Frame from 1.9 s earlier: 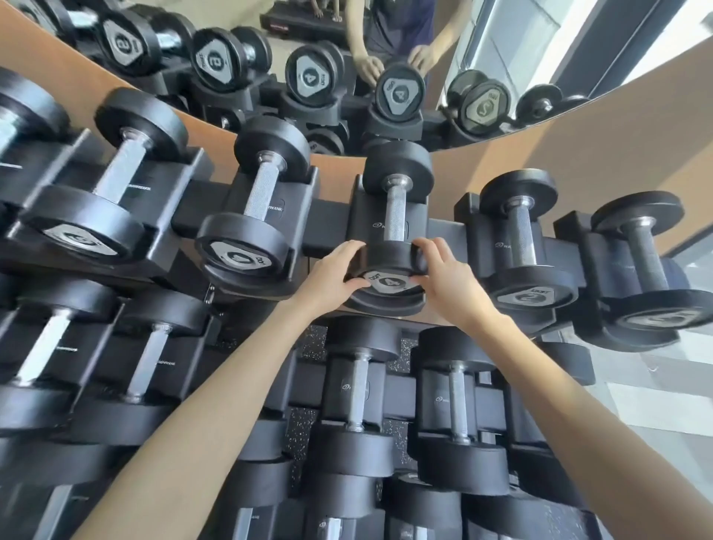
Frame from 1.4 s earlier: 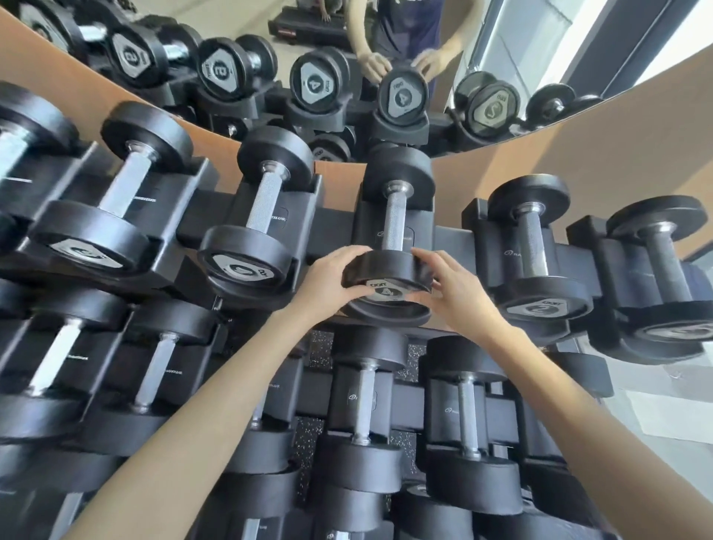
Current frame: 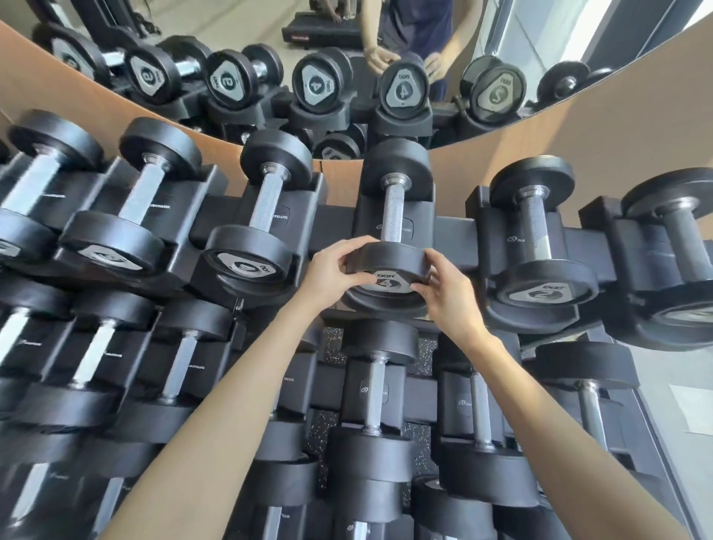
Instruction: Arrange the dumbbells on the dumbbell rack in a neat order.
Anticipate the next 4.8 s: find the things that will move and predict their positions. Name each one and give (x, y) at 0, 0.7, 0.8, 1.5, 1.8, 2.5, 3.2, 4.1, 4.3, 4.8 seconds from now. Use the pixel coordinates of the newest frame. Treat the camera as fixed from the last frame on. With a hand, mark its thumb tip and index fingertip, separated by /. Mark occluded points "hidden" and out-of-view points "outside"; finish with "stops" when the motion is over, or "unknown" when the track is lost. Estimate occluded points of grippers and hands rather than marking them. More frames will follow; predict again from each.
left hand: (377, 280)/(379, 239) (321, 286)/(323, 243) (294, 293)/(297, 251) (209, 269)/(208, 222) (245, 258)/(248, 211) (230, 258)/(224, 232) (235, 244)/(242, 216) (225, 246)/(232, 225) (211, 248)/(215, 222) (44, 337)/(32, 288)
right hand: (414, 285)/(420, 253) (434, 294)/(445, 245) (416, 296)/(425, 245) (261, 276)/(274, 230) (268, 270)/(280, 225) (244, 255)/(246, 218) (259, 271)/(269, 250) (255, 266)/(266, 231) (247, 279)/(262, 224) (168, 349)/(171, 287)

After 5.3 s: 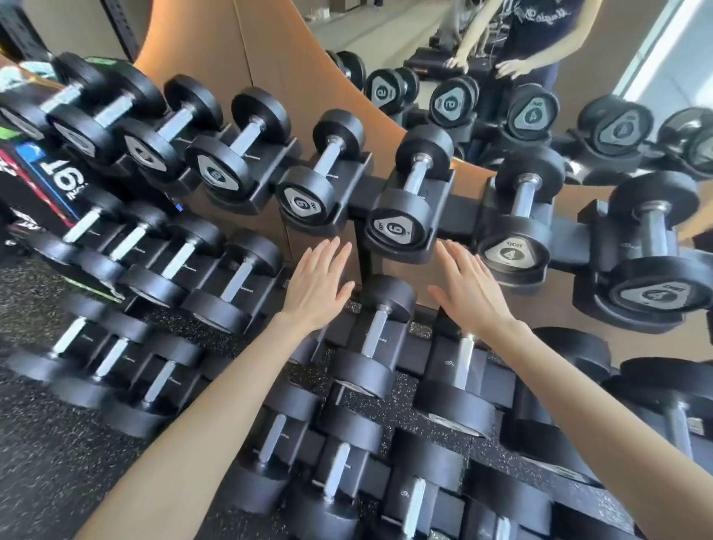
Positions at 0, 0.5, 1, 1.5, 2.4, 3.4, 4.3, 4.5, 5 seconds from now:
left hand: (349, 281)/(343, 244) (371, 234)/(374, 193) (382, 229)/(385, 197) (381, 231)/(384, 200) (380, 238)/(385, 203) (359, 222)/(368, 192) (256, 314)/(260, 277) (257, 296)/(262, 260) (242, 234)/(252, 207)
right hand: (434, 288)/(442, 243) (401, 217)/(413, 188) (405, 219)/(415, 191) (404, 225)/(412, 190) (414, 233)/(424, 207) (421, 244)/(440, 211) (333, 319)/(347, 287) (331, 304)/(346, 275) (304, 247)/(317, 218)

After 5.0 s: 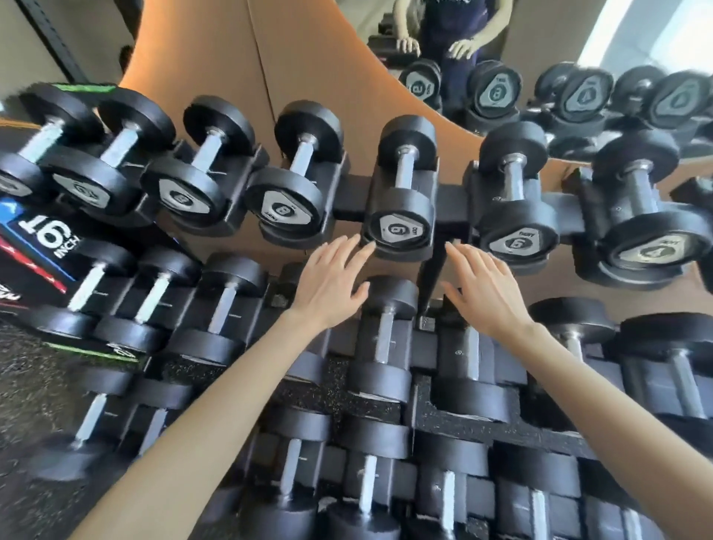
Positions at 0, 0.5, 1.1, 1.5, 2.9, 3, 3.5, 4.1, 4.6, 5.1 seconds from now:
left hand: (364, 281)/(365, 246) (385, 226)/(386, 185) (407, 215)/(404, 188) (372, 224)/(372, 197) (384, 227)/(379, 212) (381, 230)/(377, 211) (364, 224)/(364, 203) (258, 262)/(253, 227) (246, 220)/(243, 184) (260, 214)/(260, 176)
right hand: (446, 285)/(452, 248) (427, 242)/(442, 205) (411, 244)/(427, 217) (406, 222)/(409, 189) (407, 230)/(421, 200) (402, 230)/(418, 200) (400, 227)/(422, 189) (346, 247)/(357, 213) (304, 223)/(314, 188) (271, 195)/(283, 167)

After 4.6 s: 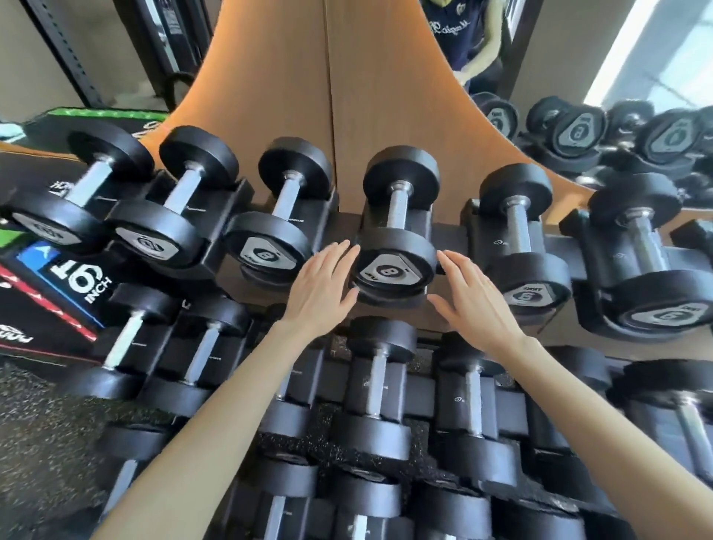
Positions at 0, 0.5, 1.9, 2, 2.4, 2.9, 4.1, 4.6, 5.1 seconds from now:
left hand: (355, 287)/(352, 247) (361, 276)/(358, 231) (369, 268)/(364, 241) (372, 262)/(370, 235) (387, 260)/(389, 227) (356, 243)/(367, 240) (356, 241)/(365, 240) (389, 245)/(377, 239) (379, 244)/(373, 235)
right hand: (433, 296)/(443, 255) (382, 258)/(394, 225) (363, 248)/(380, 231) (369, 250)/(384, 230) (398, 251)/(410, 240) (359, 251)/(384, 237) (369, 244)/(386, 234) (405, 236)/(417, 247) (396, 246)/(404, 242)

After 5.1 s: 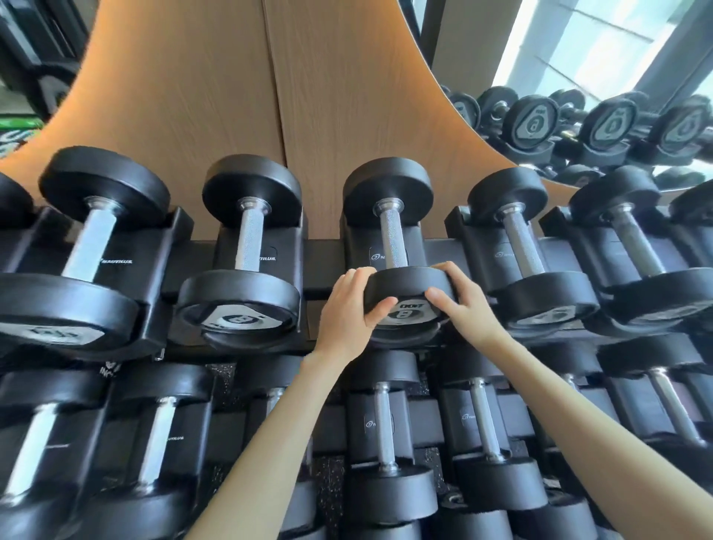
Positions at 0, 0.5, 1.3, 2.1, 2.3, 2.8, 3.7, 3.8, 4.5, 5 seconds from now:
left hand: (398, 290)/(377, 273) (314, 395)/(292, 341) (191, 520)/(178, 443) (202, 307)/(203, 277) (201, 308)/(202, 289) (215, 294)/(210, 291) (205, 311)/(202, 292) (203, 309)/(204, 292) (241, 294)/(216, 269) (212, 310)/(205, 291)
right hand: (420, 290)/(423, 281) (420, 377)/(439, 313) (344, 473)/(342, 400) (190, 309)/(209, 271) (187, 299)/(216, 278) (209, 283)/(239, 272) (168, 307)/(202, 274) (175, 304)/(204, 272) (262, 282)/(281, 269) (199, 291)/(228, 274)

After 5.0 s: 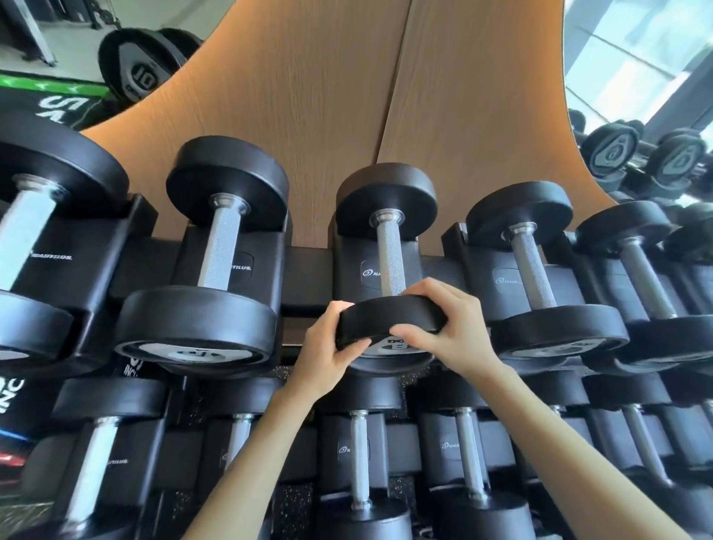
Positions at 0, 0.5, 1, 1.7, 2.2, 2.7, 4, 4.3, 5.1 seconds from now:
black 10 kg dumbbell: (219, 251) (219, 251) (219, 251) (219, 251) (219, 251) (216, 245) (226, 248) (218, 250) (240, 251)
left hand: (369, 335)/(360, 314) (402, 322)/(369, 302) (370, 327)/(357, 311) (229, 450)/(209, 383) (77, 409)/(73, 341) (132, 342)/(129, 286) (164, 336)/(158, 281) (135, 333)/(153, 277) (213, 328)/(221, 276)
right hand: (390, 320)/(402, 300) (428, 307)/(425, 301) (404, 321)/(409, 305) (376, 426)/(388, 352) (216, 422)/(235, 349) (136, 339)/(173, 273) (168, 345)/(211, 287) (130, 336)/(195, 292) (274, 325)/(260, 290)

